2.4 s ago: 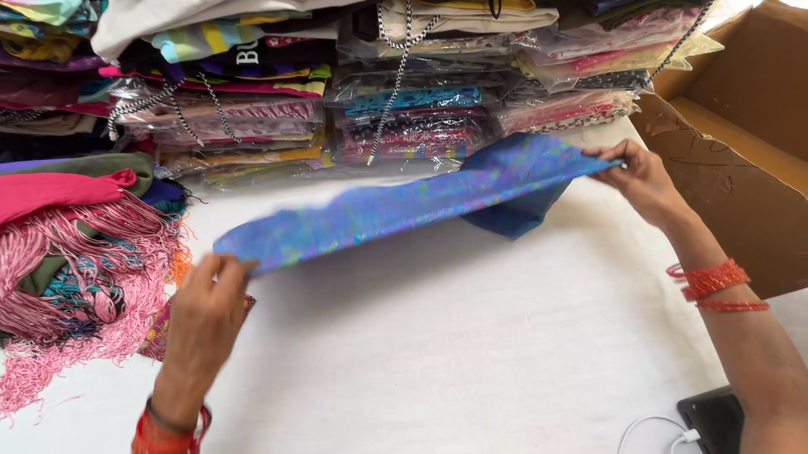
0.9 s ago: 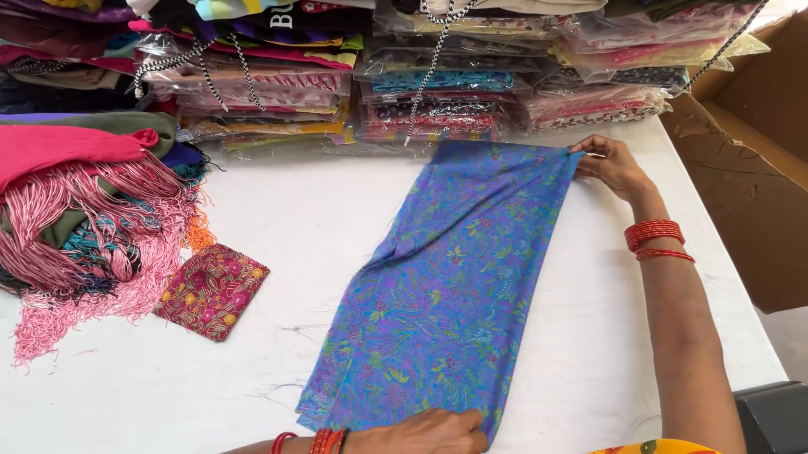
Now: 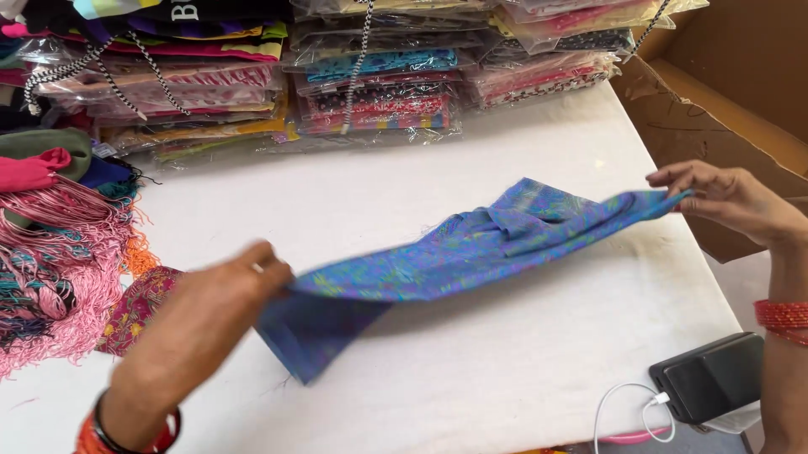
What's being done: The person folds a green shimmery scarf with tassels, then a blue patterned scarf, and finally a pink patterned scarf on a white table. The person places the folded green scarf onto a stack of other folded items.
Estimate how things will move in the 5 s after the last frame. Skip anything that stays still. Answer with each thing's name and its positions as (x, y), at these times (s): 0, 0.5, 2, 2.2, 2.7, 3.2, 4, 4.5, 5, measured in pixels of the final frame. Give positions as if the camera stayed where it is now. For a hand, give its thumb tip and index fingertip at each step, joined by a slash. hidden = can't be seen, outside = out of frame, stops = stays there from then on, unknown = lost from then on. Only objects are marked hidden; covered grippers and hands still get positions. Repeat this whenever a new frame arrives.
blue patterned scarf: (467, 256) (338, 171) (433, 111) (430, 127) (413, 252) (416, 289) (418, 303) stops
left hand: (266, 295)/(284, 284) (75, 108)/(67, 101) (242, 24)/(234, 28) (236, 100)/(230, 103) (238, 342)/(236, 340) (238, 403)/(239, 395) (387, 303)/(388, 274) (333, 240)/(322, 206) (433, 303)/(446, 263)
right hand: (668, 204)/(661, 202) (539, 101)/(538, 91) (615, 95)/(624, 91) (621, 88)/(631, 86) (621, 266)/(614, 262) (634, 329)/(625, 320) (494, 300)/(481, 251) (515, 209)/(512, 178) (494, 256)/(477, 222)

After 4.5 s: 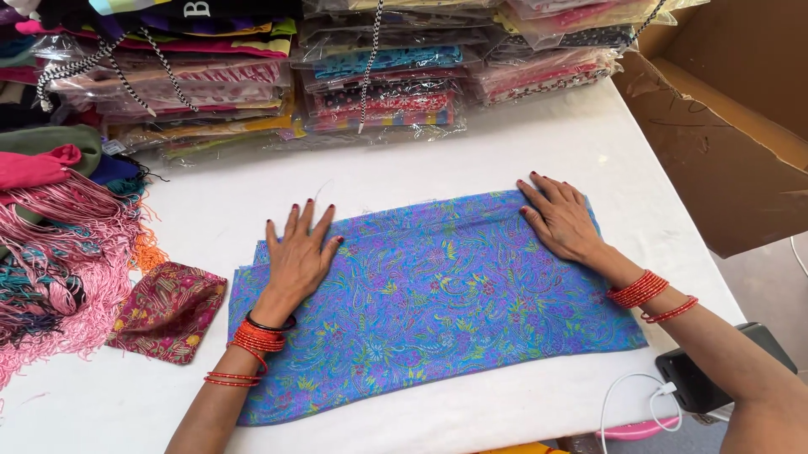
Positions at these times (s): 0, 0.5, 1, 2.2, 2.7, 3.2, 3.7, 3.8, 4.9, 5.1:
left hand: (343, 240)/(333, 207) (444, 303)/(456, 264) (432, 298)/(435, 251) (379, 326)/(381, 298) (286, 221)/(291, 208) (339, 255)/(342, 220) (333, 234)/(332, 206) (329, 230)/(325, 205) (315, 243)/(321, 230) (314, 246)/(318, 227)
right hand: (524, 211)/(520, 181) (502, 258)/(486, 224) (524, 270)/(516, 229) (581, 198)/(587, 193) (580, 202)/(591, 182) (577, 204)/(573, 194) (555, 207)/(555, 180) (562, 202)/(558, 181) (564, 208)/(564, 199) (563, 208)/(562, 192)

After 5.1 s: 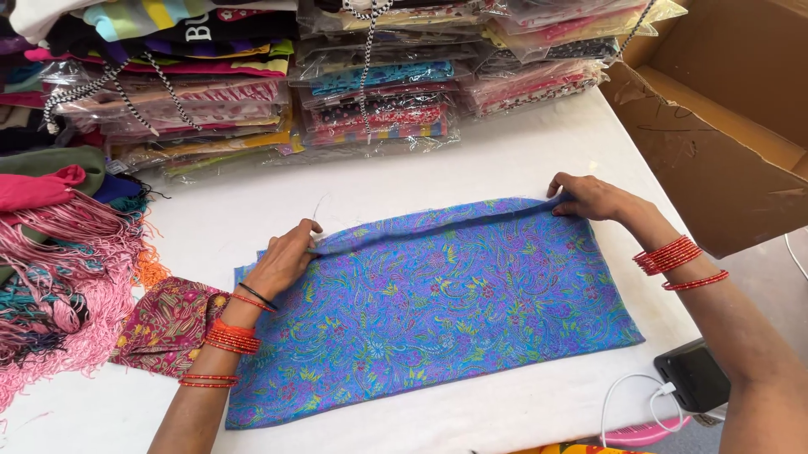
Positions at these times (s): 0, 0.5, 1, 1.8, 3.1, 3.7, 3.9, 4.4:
blue patterned scarf: (436, 305) (431, 307) (427, 318) (430, 323) (427, 322) (429, 322) (424, 321) (410, 320)
left hand: (311, 253)/(315, 234) (316, 254)/(315, 239) (305, 272)/(315, 256) (268, 331)/(259, 301) (276, 267)/(294, 246) (260, 288)/(264, 280) (246, 281)/(257, 263) (621, 370)/(609, 333)
right hand: (555, 211)/(555, 195) (561, 214)/(558, 203) (577, 231)/(566, 220) (585, 250)/(583, 246) (571, 245)/(565, 214) (581, 238)/(577, 214) (577, 238)/(577, 216) (568, 232)/(580, 225)

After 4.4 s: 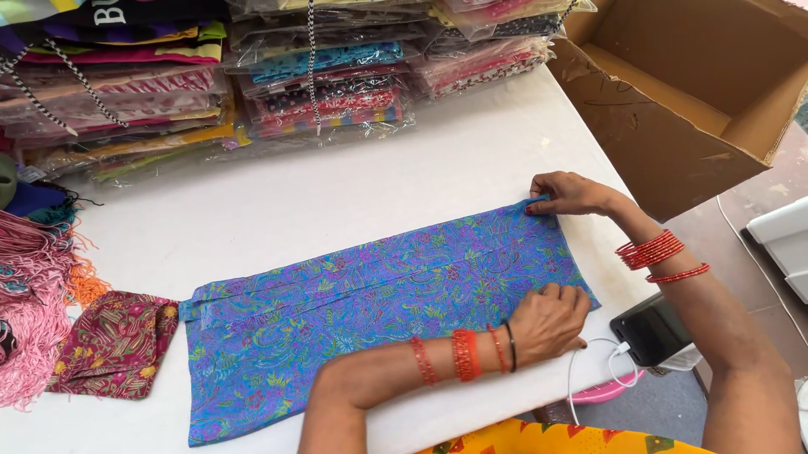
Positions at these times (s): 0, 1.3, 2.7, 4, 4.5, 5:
blue patterned scarf: (381, 313) (314, 330) (321, 332) (432, 259) stops
left hand: (585, 340)/(572, 306) (294, 386)/(285, 387) (258, 292)/(243, 282) (377, 230)/(363, 199) (344, 208)/(349, 202) (353, 209)/(356, 214)
right hand: (529, 212)/(540, 204) (246, 270)/(242, 271) (386, 254)/(391, 241) (450, 198)/(441, 179) (381, 231)/(377, 219) (386, 227)/(376, 219)

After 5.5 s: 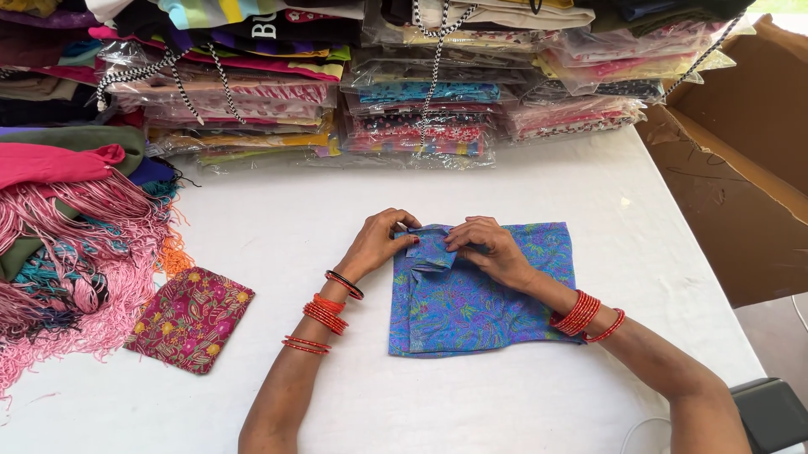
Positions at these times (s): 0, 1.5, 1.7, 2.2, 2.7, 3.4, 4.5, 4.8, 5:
blue patterned scarf: (482, 289) (487, 291) (484, 291) (489, 282) (495, 279) (486, 286) (499, 289) (519, 276) (573, 245)
left hand: (417, 241)/(417, 230) (403, 207)/(401, 197) (462, 239)/(455, 211) (431, 371)/(431, 337) (401, 331)/(404, 338) (473, 273)/(467, 234) (410, 240)/(406, 218) (431, 233)/(426, 223) (484, 204)/(479, 195)
right hand: (455, 257)/(451, 249) (405, 244)/(406, 230) (413, 232)/(416, 206) (560, 357)/(565, 312) (586, 340)/(580, 327) (493, 273)/(500, 232) (547, 252)/(553, 248) (580, 235)/(585, 223) (629, 211)/(635, 191)

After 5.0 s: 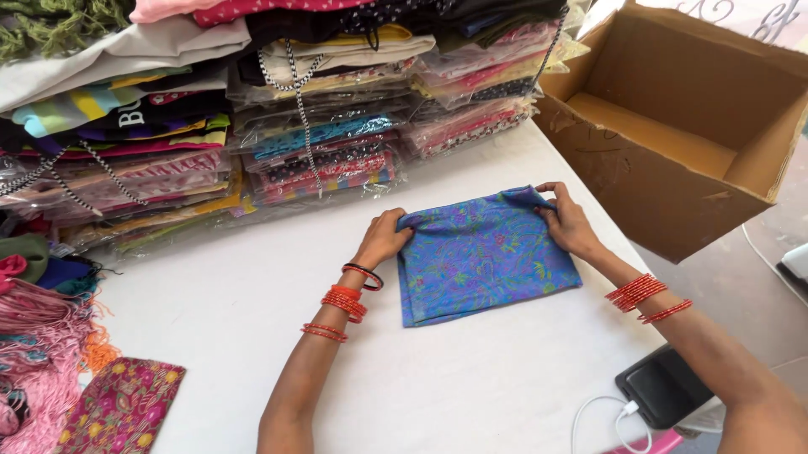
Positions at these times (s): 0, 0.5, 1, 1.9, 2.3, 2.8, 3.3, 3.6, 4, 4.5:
blue patterned scarf: (486, 255) (516, 188) (512, 193) (520, 186) (482, 199) stops
pink floral patterned scarf: (122, 407) (122, 407) (122, 407) (122, 407) (104, 418) (249, 332) (351, 303) (353, 304) (323, 259) (340, 307)
left hand: (410, 231)/(405, 223) (442, 181)/(435, 167) (501, 201)/(491, 173) (416, 268)/(414, 238) (186, 369)/(113, 350) (254, 301)/(252, 290) (322, 285)/(318, 275) (322, 295)/(322, 280) (320, 293)/(317, 273) (281, 282)/(283, 284)
right hand: (541, 209)/(540, 190) (552, 146)/(557, 129) (506, 173)/(511, 148) (504, 193)/(514, 161) (374, 271)/(363, 240) (328, 269)/(322, 253) (373, 211)/(365, 218) (371, 298)/(350, 279) (352, 221)/(348, 216) (407, 190)/(403, 183)

